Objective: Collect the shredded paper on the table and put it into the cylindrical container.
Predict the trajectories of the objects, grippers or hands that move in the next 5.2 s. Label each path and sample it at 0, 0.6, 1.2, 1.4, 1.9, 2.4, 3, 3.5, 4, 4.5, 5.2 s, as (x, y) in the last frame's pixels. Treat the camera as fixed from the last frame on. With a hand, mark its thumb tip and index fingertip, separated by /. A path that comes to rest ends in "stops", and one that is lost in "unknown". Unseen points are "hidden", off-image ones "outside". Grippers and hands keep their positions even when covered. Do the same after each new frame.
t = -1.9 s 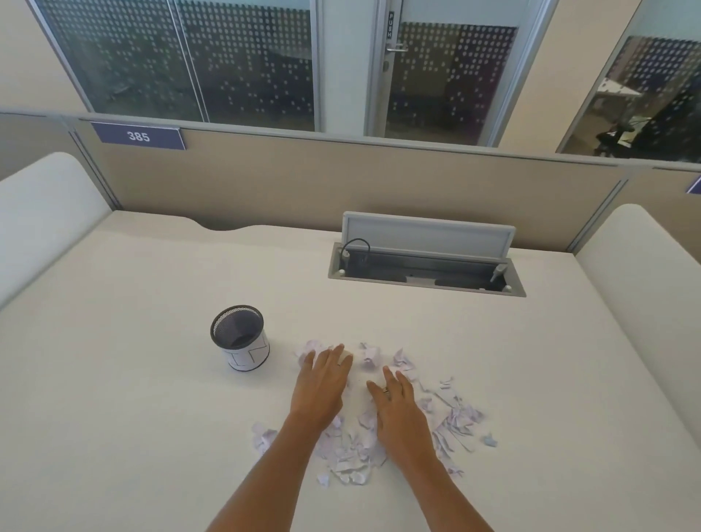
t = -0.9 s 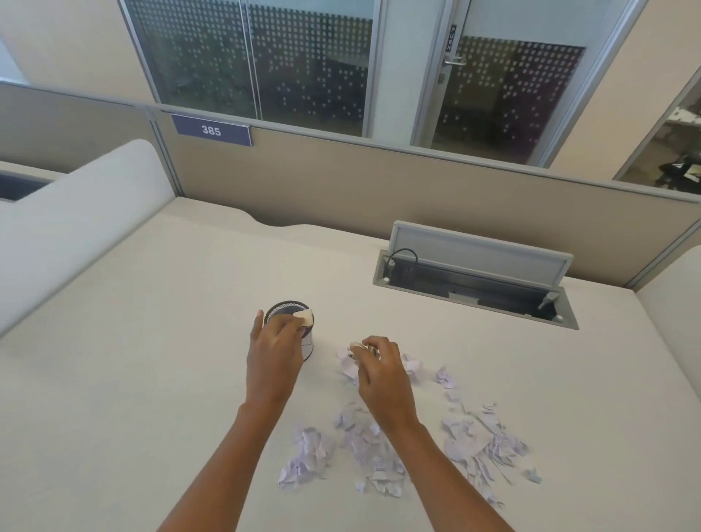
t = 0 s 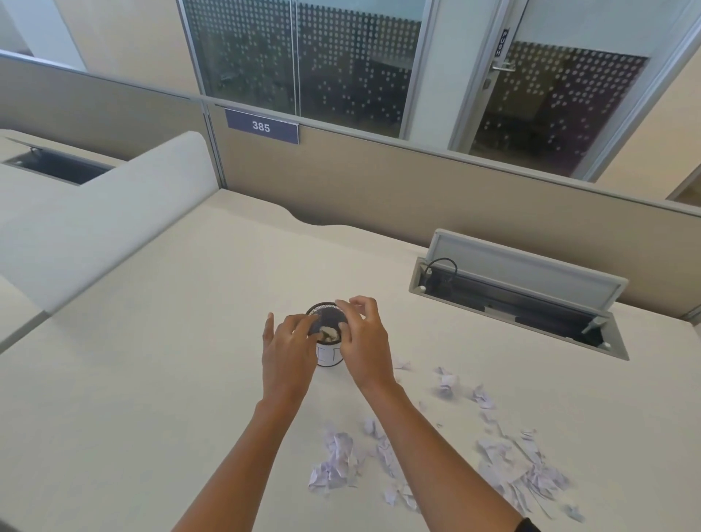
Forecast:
shredded white paper: (383, 455) (383, 455) (383, 455) (383, 455) (383, 455) (383, 455) (383, 455) (383, 455) (383, 455) (383, 455) (404, 449)
crumpled white paper piece: (446, 384) (446, 384) (451, 382) (452, 381) (438, 370) (404, 361) (350, 315) (338, 330) stops
crumpled white paper piece: (391, 367) (391, 367) (391, 367) (394, 364) (379, 339) (353, 334) (324, 330) stops
left hand: (308, 336)/(313, 319) (359, 352)/(365, 337) (396, 392)/(400, 367) (393, 388)/(397, 379) (381, 359)/(387, 349) (335, 333)/(336, 315) (314, 343)/(318, 319) (306, 366)/(304, 340) (337, 412)/(327, 395) (342, 441)/(318, 419) (395, 501)/(384, 435)
right hand: (347, 322)/(339, 301) (383, 347)/(382, 329) (445, 392)/(443, 370) (454, 403)/(442, 383) (444, 394)/(429, 384) (412, 376)/(399, 365) (357, 323)/(346, 315) (367, 339)/(356, 325) (403, 393)/(397, 380) (457, 446)/(458, 425) outside/(514, 493)

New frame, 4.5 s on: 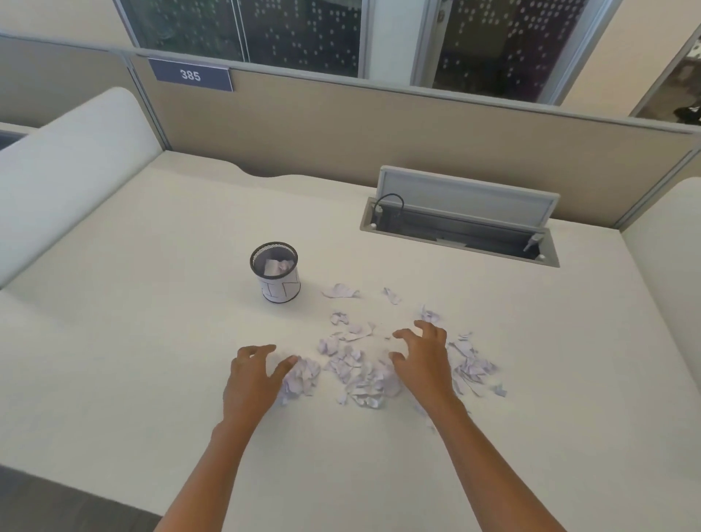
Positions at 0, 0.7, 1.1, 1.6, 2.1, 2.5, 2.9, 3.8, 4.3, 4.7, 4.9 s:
shredded white paper: (361, 375) (366, 369) (372, 370) (368, 374) (343, 349) (315, 305) (282, 252) (274, 257) (272, 259) (331, 338) (331, 338)
left hand: (293, 357)/(273, 345) (344, 400)/(332, 349) (359, 404)/(328, 343) (363, 381)/(367, 363) (325, 348)/(331, 338) (301, 308)/(304, 297) (267, 259)/(275, 249) (274, 267)/(265, 233) (246, 264)/(259, 231) (247, 256)/(261, 229) (246, 260)/(264, 228)
right hand: (396, 349)/(398, 333) (419, 431)/(447, 381) (394, 409)/(419, 356) (368, 384)/(368, 359) (345, 349)/(345, 333) (309, 303)/(313, 288) (276, 256)/(278, 241) (279, 251)/(276, 234) (288, 250)/(277, 237) (298, 248)/(283, 237) (301, 249)/(284, 238)

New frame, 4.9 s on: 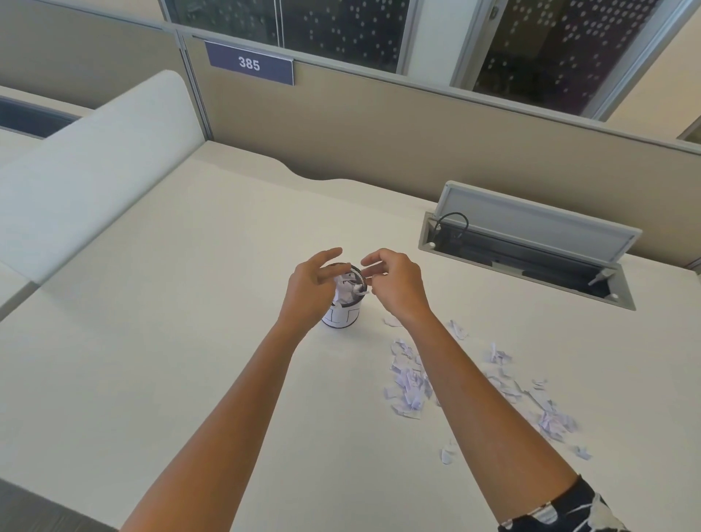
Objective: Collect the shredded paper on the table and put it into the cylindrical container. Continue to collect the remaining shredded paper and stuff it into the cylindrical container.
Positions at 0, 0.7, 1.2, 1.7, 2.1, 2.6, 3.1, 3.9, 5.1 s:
shredded white paper: (409, 384) (409, 384) (414, 376) (428, 401) (415, 375) (373, 314) (343, 275) (345, 283) (508, 395)
left hand: (319, 288)/(339, 252) (371, 289)/(381, 282) (404, 400)/(411, 348) (410, 399)/(420, 397) (385, 374)/(405, 370) (347, 319)/(367, 309) (316, 277)/(339, 270) (318, 286)/(333, 261) (344, 291)/(350, 295)
right hand: (382, 281)/(363, 266) (380, 289)/(387, 297) (407, 391)/(420, 354) (438, 406)/(430, 387) (437, 383)/(422, 374) (394, 319)/(378, 308) (362, 278)/(350, 268) (373, 280)/(361, 266) (418, 393)/(405, 391)

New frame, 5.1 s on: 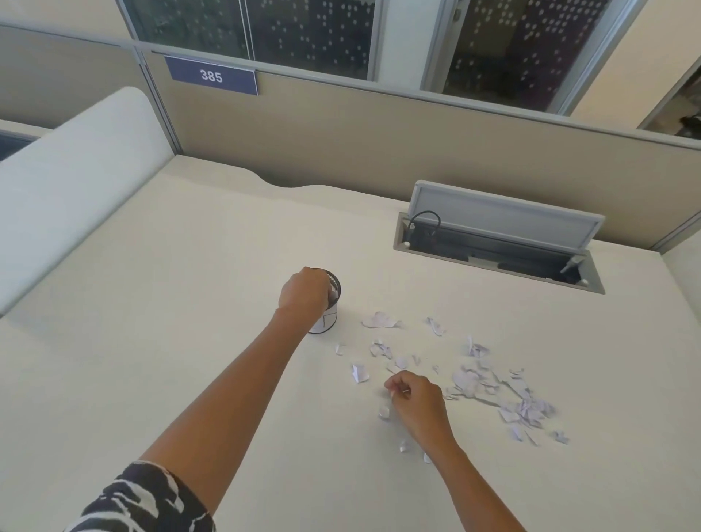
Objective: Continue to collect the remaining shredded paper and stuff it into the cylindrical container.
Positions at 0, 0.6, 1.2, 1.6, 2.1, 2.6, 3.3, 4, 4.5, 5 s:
shredded white paper: (482, 384) (482, 384) (482, 384) (482, 384) (482, 384) (482, 384) (505, 393) (410, 385) (410, 385) (397, 387)
left hand: (318, 297)/(324, 300) (312, 292)/(316, 292) (310, 293)/(323, 290) (313, 281)/(324, 278) (321, 295)/(328, 293) (316, 294)/(315, 296) (315, 294)/(318, 286) (311, 297)/(313, 296) (320, 293)/(328, 289) (332, 281)/(341, 272)
right hand: (397, 393)/(384, 391) (406, 397)/(391, 392) (411, 395)/(393, 390) (416, 401)/(398, 395) (409, 452)/(409, 423) (460, 414)/(447, 407) (501, 408)/(538, 394) (438, 383)/(419, 364) (442, 374)/(434, 368) (407, 403)/(393, 375)

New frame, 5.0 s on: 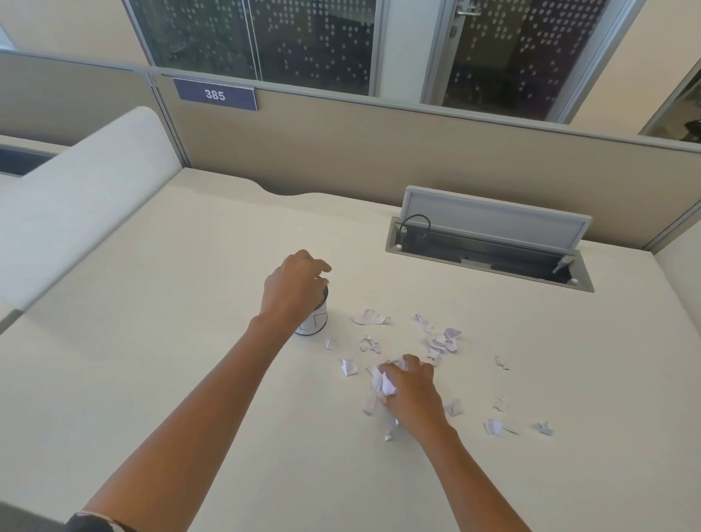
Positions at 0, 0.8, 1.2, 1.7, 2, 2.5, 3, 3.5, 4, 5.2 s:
shredded white paper: (387, 382) (406, 394) (407, 392) (406, 378) (387, 354) (320, 304) (301, 291) (306, 293) (349, 363) (369, 355)
left hand: (318, 276)/(328, 268) (386, 427)/(393, 360) (401, 402)/(400, 386) (381, 379)/(387, 378) (361, 357)/(362, 354) (286, 308)/(287, 312) (284, 299)/(292, 289) (288, 292)/(303, 280) (306, 293)/(307, 294) (351, 353)/(366, 336)
right hand: (393, 394)/(380, 368) (406, 420)/(425, 361) (414, 394)/(410, 377) (429, 378)/(424, 378) (415, 357)/(411, 353) (352, 303)/(350, 302) (310, 281)/(302, 270) (340, 290)/(326, 286) (379, 334)/(361, 333) (387, 378)/(371, 362)

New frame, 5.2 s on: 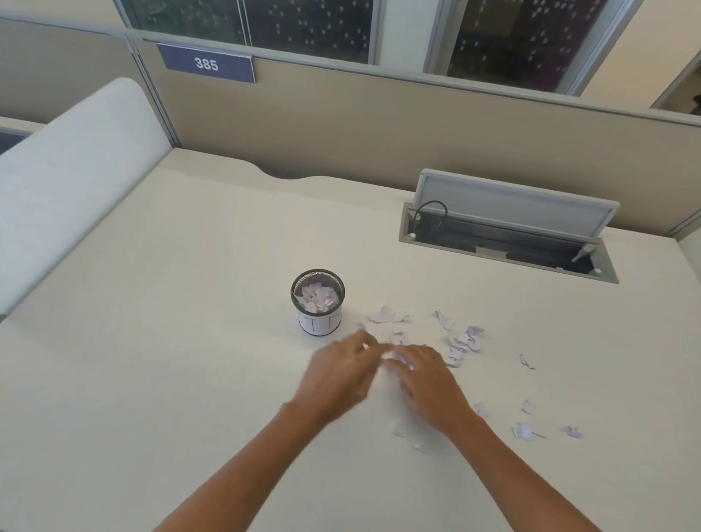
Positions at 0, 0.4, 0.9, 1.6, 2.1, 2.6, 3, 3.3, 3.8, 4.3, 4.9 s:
shredded white paper: (392, 360) (426, 371) (438, 372) (440, 375) (440, 375) (433, 362) (433, 369) (428, 368) (399, 333) (328, 295) (322, 294)
left hand: (375, 361)/(391, 342) (405, 375)/(398, 312) (431, 387)/(415, 324) (418, 428)/(398, 346) (414, 423)/(389, 342) (423, 394)/(426, 321) (419, 370)/(428, 364) (413, 370)/(420, 359) (381, 335)/(389, 326) (335, 307)/(327, 283) (300, 298)/(320, 299)
right hand: (409, 382)/(392, 365) (441, 340)/(451, 320) (549, 393)/(550, 365) (549, 420)/(541, 387) (461, 448)/(492, 406) (437, 388)/(446, 337) (438, 374)/(433, 371) (439, 370)/(431, 362) (410, 339)/(404, 324) (335, 307)/(330, 286) (345, 285)/(335, 272)

